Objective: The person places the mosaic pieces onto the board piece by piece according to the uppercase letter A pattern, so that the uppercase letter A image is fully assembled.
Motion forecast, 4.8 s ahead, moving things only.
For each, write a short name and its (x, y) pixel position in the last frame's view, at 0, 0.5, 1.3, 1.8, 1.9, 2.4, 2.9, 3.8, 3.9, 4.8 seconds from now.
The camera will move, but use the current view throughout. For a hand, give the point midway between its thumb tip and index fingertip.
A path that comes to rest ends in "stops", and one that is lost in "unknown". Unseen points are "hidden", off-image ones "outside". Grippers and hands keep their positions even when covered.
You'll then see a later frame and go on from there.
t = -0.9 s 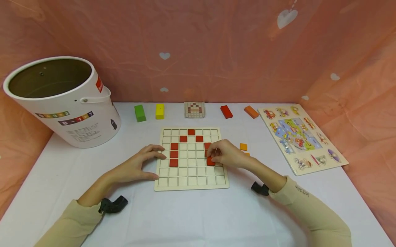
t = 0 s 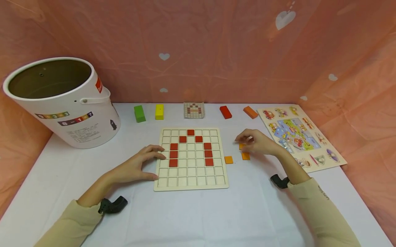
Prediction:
orange square mosaic tile: (242, 147) (242, 147) (191, 142) (183, 152) stops
right hand: (236, 145) (237, 146) (188, 141) (178, 151) (178, 151) (180, 146) (210, 146) (239, 157) (239, 157) (239, 162)

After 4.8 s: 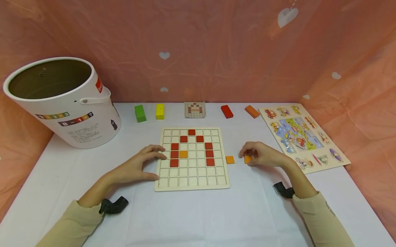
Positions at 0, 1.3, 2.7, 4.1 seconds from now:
orange square mosaic tile: (248, 159) (192, 152) stops
orange square mosaic tile: (230, 160) (230, 160) (230, 160) (209, 144)
right hand: (241, 162) (188, 151) (221, 152) (206, 145)

